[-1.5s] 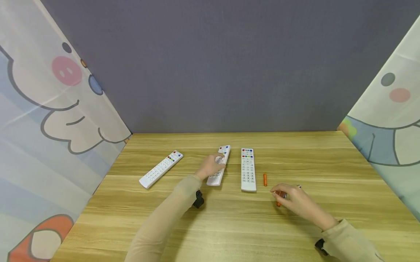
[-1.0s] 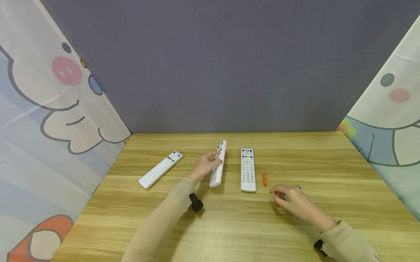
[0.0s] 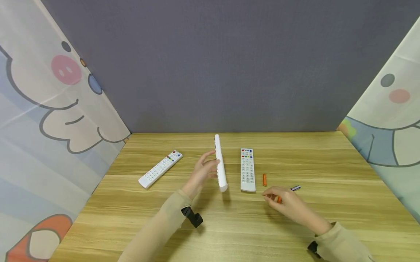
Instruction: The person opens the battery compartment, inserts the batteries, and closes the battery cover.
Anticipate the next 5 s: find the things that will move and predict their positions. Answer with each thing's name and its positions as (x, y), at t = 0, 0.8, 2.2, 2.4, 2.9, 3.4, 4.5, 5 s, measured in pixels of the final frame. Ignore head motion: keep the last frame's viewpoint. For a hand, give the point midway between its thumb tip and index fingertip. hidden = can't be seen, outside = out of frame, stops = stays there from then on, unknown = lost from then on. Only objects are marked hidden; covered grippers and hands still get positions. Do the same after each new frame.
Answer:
white remote control: (220, 163) (222, 166) (225, 174) (225, 175) (226, 177) stops
left hand: (217, 157) (216, 164) (218, 173) (219, 174) (214, 170) (210, 167) (206, 168) (206, 169)
right hand: (266, 202) (259, 201) (243, 195) (242, 196) (244, 198) (245, 200) (243, 204) (241, 202)

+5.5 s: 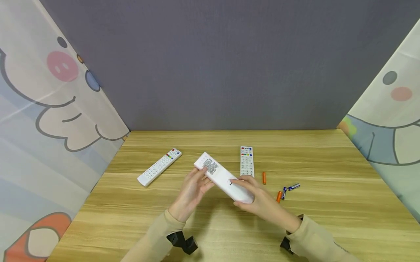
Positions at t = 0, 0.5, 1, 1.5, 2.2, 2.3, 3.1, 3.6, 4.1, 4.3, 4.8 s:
white remote control: (224, 178) (225, 179) (225, 180) (225, 181) (225, 183) (225, 183) (223, 184) (218, 185) (213, 186) stops
white battery cover: (240, 191) (239, 191) (240, 192) (240, 192) (243, 189) (243, 189) (243, 185) (256, 179) (273, 173) (278, 172) (284, 170)
left hand: (207, 168) (208, 168) (208, 170) (208, 170) (207, 171) (207, 170) (206, 172) (200, 173) (195, 173) (194, 174) (192, 174)
right hand: (233, 197) (233, 197) (233, 199) (233, 199) (238, 193) (238, 192) (242, 189) (257, 182) (275, 175) (279, 174) (285, 171)

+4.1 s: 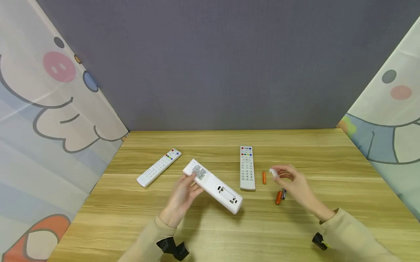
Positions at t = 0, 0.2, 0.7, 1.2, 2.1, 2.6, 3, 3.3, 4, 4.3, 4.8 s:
white battery cover: (274, 173) (279, 172) (284, 170) (286, 172) stops
right hand: (275, 175) (280, 174) (285, 171) (286, 174) (286, 176) (289, 179) (293, 184) (294, 187) (295, 191) stops

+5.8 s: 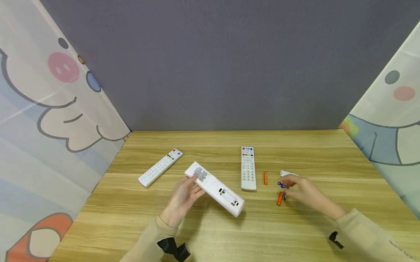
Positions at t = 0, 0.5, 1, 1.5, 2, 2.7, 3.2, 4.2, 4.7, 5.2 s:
white remote control: (215, 189) (217, 189) (220, 189) (222, 189) stops
blue battery: (282, 186) (271, 187) (260, 189) (251, 191) (244, 194) (240, 195) (239, 197) (236, 202) stops
left hand: (196, 175) (198, 176) (201, 176) (204, 174) (205, 173) stops
right hand: (284, 190) (272, 191) (261, 192) (250, 194) (242, 195) (239, 197) (237, 201) (235, 214) stops

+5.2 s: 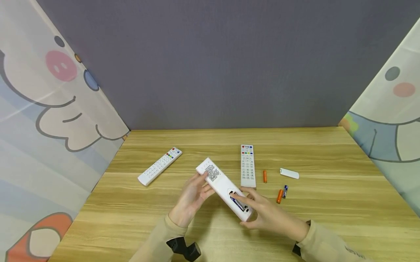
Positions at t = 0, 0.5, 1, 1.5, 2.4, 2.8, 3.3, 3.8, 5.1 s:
white remote control: (224, 189) (224, 190) (224, 190) (224, 190) (223, 188) (222, 190) (218, 188) (214, 188) (210, 189)
blue battery: (237, 203) (237, 203) (236, 203) (236, 204) (235, 202) (233, 202) (229, 201) (226, 200) (222, 201)
left hand: (208, 173) (207, 174) (206, 175) (206, 174) (206, 173) (203, 174) (199, 174) (195, 173) (192, 174)
right hand: (237, 215) (236, 215) (236, 215) (235, 216) (238, 216) (246, 209) (262, 202) (275, 198) (288, 196)

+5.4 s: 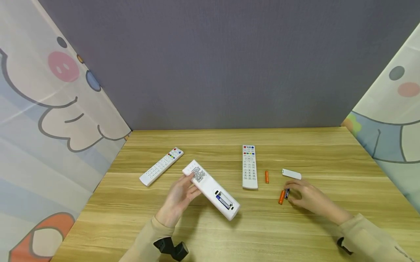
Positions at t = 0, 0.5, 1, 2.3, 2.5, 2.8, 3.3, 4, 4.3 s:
white remote control: (211, 189) (211, 190) (212, 190) (215, 190) (216, 190) (218, 189) (220, 189) stops
blue battery: (223, 202) (223, 202) (224, 203) (227, 202) (228, 202) (230, 201) (232, 201) stops
blue battery: (287, 194) (289, 196) (290, 196) (277, 195) (273, 193) (265, 195) (254, 198) (242, 195) (240, 195)
orange battery: (282, 196) (282, 196) (281, 196) (269, 191) (266, 189) (262, 188) (260, 185) stops
left hand: (193, 175) (193, 175) (193, 175) (196, 175) (197, 175) (199, 174) (200, 174) stops
right hand: (290, 198) (293, 199) (294, 201) (281, 201) (277, 200) (267, 201) (257, 204) (248, 206) (246, 208)

